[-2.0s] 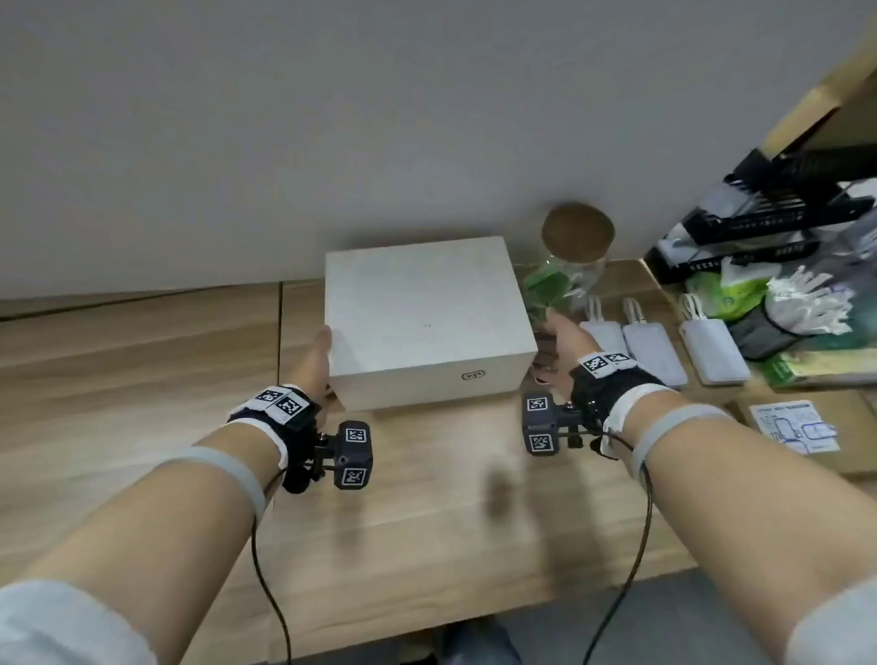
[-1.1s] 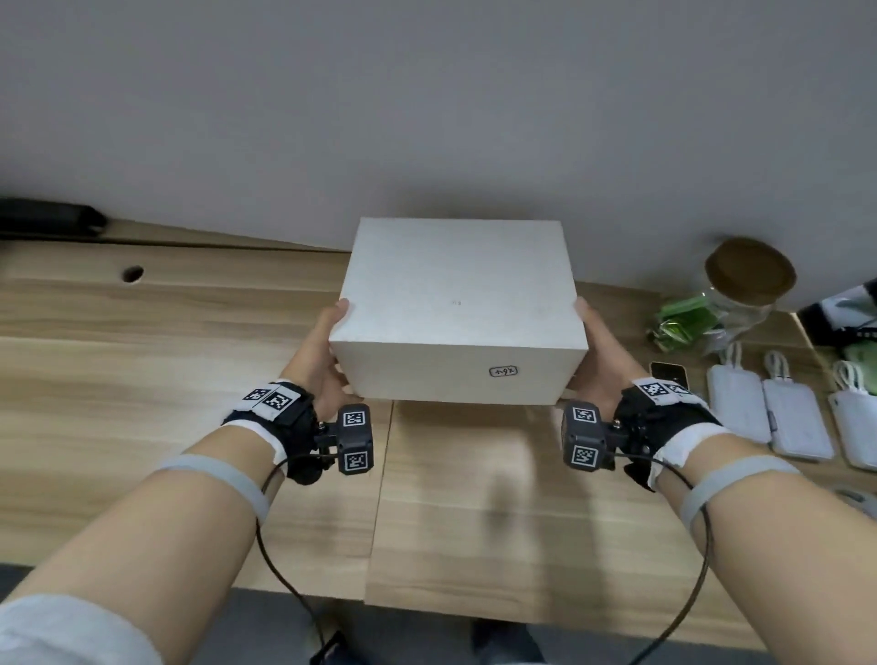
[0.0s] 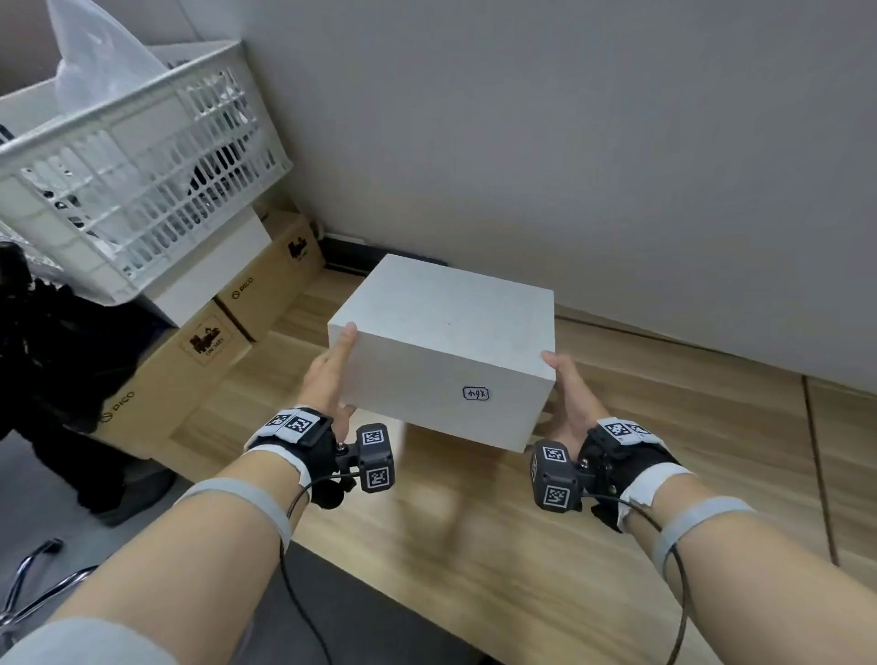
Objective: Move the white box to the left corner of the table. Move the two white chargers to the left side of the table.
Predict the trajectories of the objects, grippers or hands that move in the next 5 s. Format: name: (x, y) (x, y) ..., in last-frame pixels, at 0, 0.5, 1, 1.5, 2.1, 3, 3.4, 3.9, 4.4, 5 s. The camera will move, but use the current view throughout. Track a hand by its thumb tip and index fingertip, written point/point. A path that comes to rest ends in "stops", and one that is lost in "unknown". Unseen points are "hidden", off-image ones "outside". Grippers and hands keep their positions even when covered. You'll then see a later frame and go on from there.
white box: (445, 350) (380, 336) (356, 295) (360, 286) stops
left hand: (360, 323)/(362, 345) (299, 302)/(298, 333) (269, 272)/(278, 304) (314, 301)/(321, 308) (763, 424)/(767, 428) outside outside outside outside outside
right hand: (537, 357)/(521, 380) (411, 311)/(416, 325) (357, 279)/(364, 296) (380, 293)/(380, 303) outside unknown

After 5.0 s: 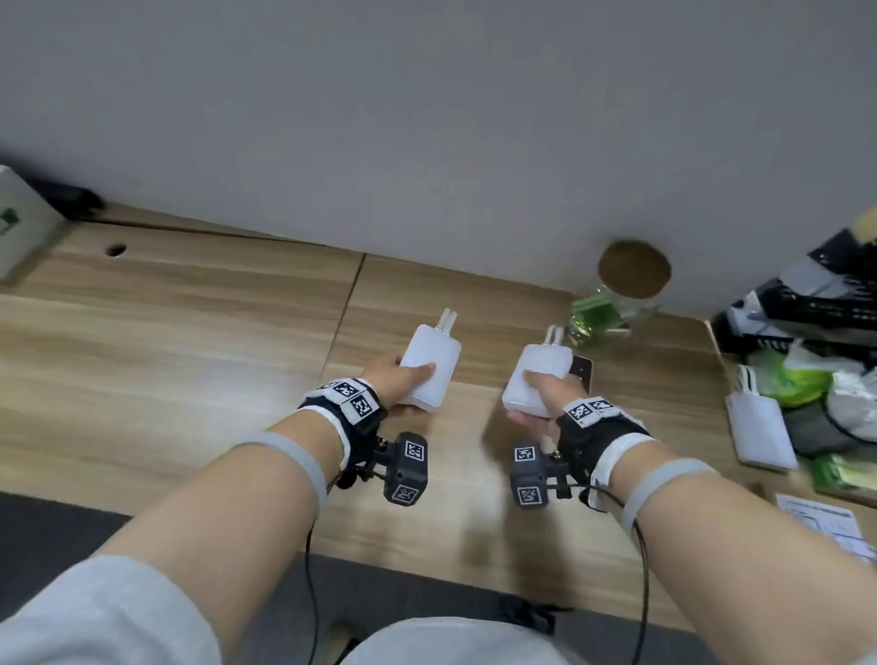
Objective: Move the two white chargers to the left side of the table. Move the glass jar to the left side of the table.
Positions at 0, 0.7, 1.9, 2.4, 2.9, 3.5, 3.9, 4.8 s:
white charger: (429, 367) outside outside outside outside outside stops
white charger: (537, 380) (104, 359) outside outside stops
left hand: (435, 366)/(423, 371) outside outside outside outside (45, 281)/(39, 274) (240, 383)/(234, 385) (594, 286)/(576, 289)
right hand: (521, 380)/(538, 378) (57, 374)/(97, 359) outside outside outside (64, 309)/(45, 309) (284, 466)/(265, 470) (647, 432)/(639, 428)

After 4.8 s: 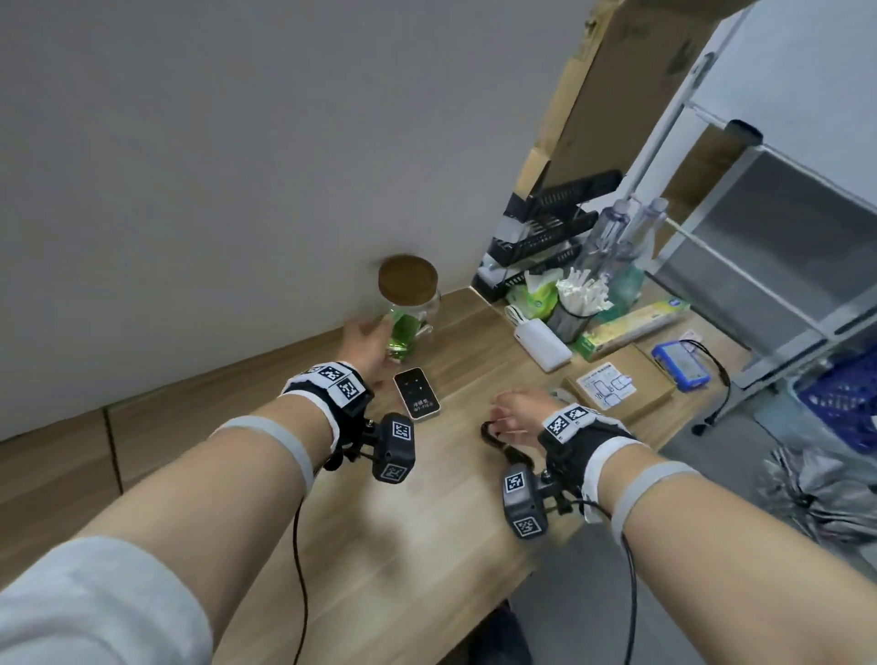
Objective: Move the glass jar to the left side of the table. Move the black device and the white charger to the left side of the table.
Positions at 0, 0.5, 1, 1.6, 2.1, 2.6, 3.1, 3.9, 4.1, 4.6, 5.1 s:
glass jar with wooden lid: (408, 304) (407, 300) (371, 326) (69, 534) outside hidden outside outside outside outside outside
left hand: (392, 315)/(376, 323) (390, 269)/(381, 276) (339, 306)/(336, 307) outside unknown
right hand: (498, 404)/(491, 404) (463, 341)/(463, 348) (407, 308)/(405, 333) (139, 484)/(172, 500) outside unknown

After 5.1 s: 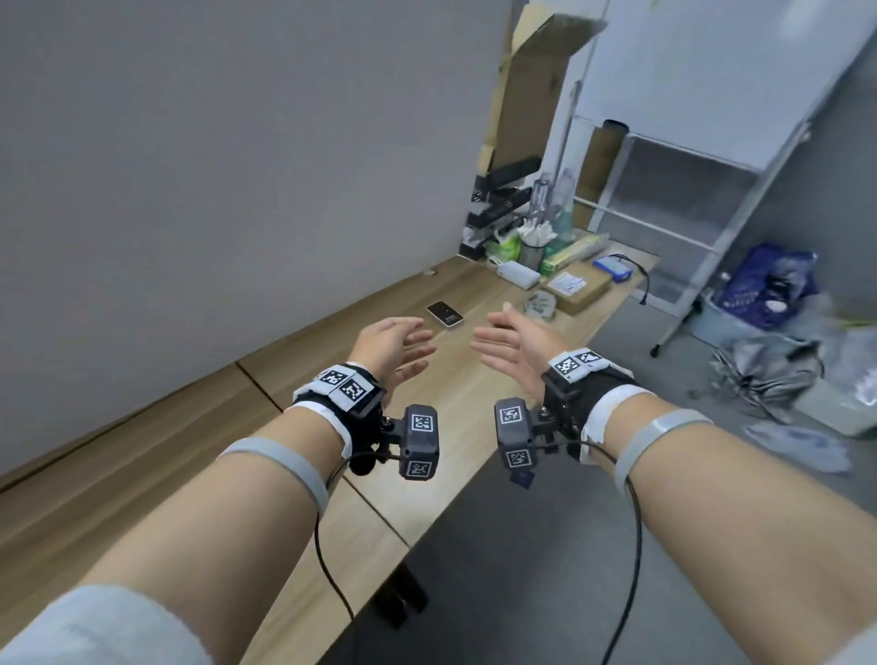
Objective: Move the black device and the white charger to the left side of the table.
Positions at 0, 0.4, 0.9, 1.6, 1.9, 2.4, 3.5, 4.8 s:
small black device: (445, 314) (445, 314) (445, 314) (447, 305) (458, 307) (376, 347) outside outside
white charger: (518, 274) (518, 274) (518, 274) (516, 271) (509, 275) (422, 308) outside outside
left hand: (420, 324)/(425, 324) (479, 298)/(487, 295) (453, 279)/(458, 278) (470, 308)/(449, 316) (465, 308)/(470, 315) (386, 349)/(385, 351) outside outside
right hand: (504, 307)/(485, 321) (570, 285)/(554, 302) (533, 247)/(529, 260) (518, 277)/(531, 271) (510, 281)/(514, 278) (429, 311)/(423, 310) outside outside

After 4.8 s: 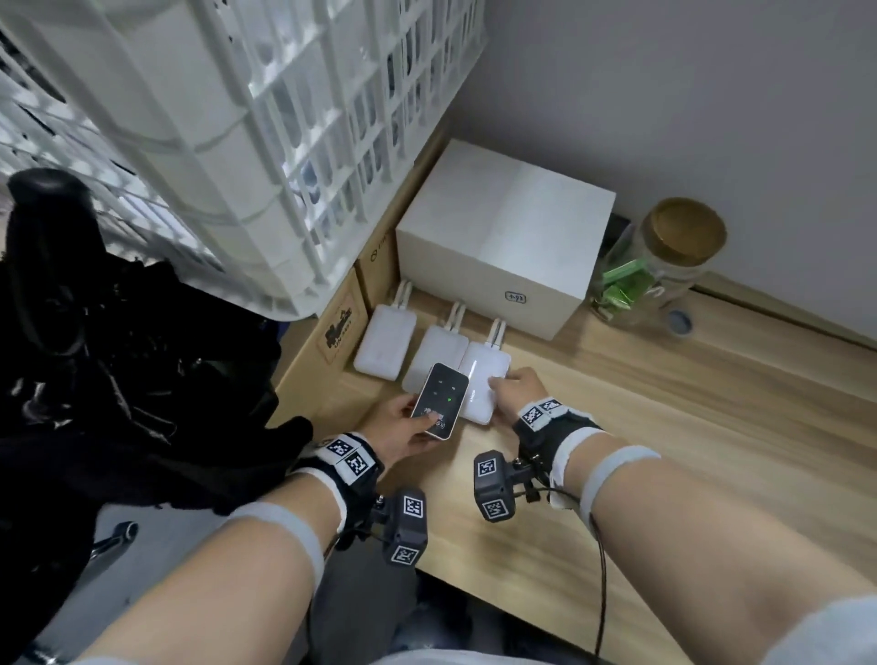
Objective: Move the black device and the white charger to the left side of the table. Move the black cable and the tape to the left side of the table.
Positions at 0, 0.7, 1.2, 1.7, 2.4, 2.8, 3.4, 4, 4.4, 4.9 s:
small black device: (440, 400) (521, 395) (515, 393) (509, 385) stops
left hand: (438, 419)/(436, 404) (403, 382)/(363, 339) (390, 383)/(358, 342) (388, 385)/(361, 340) (644, 420)/(661, 423) outside outside outside outside outside
right hand: (489, 380)/(494, 387) (536, 409)/(539, 395) (503, 406)/(529, 393) (494, 401)/(513, 382) (783, 482)/(775, 457) outside outside outside outside outside

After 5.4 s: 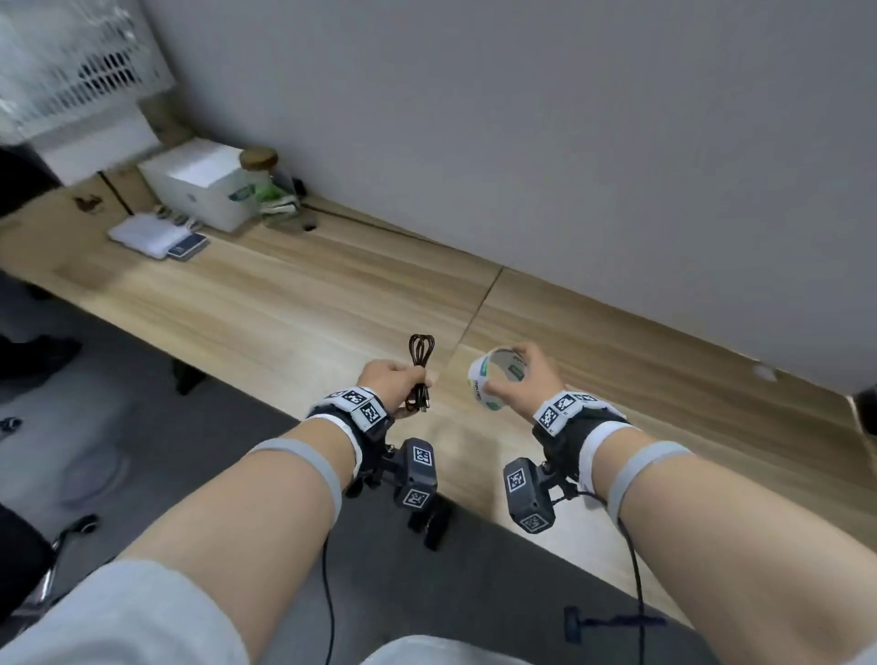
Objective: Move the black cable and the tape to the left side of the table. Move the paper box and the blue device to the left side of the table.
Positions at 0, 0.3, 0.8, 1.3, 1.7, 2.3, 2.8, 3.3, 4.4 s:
coiled black cable: (419, 370) (267, 338) (143, 280) (162, 229) (192, 220) (188, 209) (171, 203) hidden hidden
roll of clear tape: (497, 378) (346, 343) (227, 285) (223, 238) (225, 234) (213, 215) (204, 214) hidden hidden
left hand: (424, 377)/(430, 381) (281, 349)/(276, 348) (148, 288)/(145, 289) (165, 243)/(167, 239) (207, 241)/(205, 237) (204, 234)/(212, 228) (296, 227)/(302, 224) (494, 382)/(499, 384) outside
right hand: (480, 388)/(507, 352) (333, 353)/(365, 315) (218, 293)/(253, 270) (221, 249)/(261, 238) (230, 253)/(264, 241) (230, 244)/(256, 227) (309, 254)/(342, 244) (520, 456)/(539, 454) outside

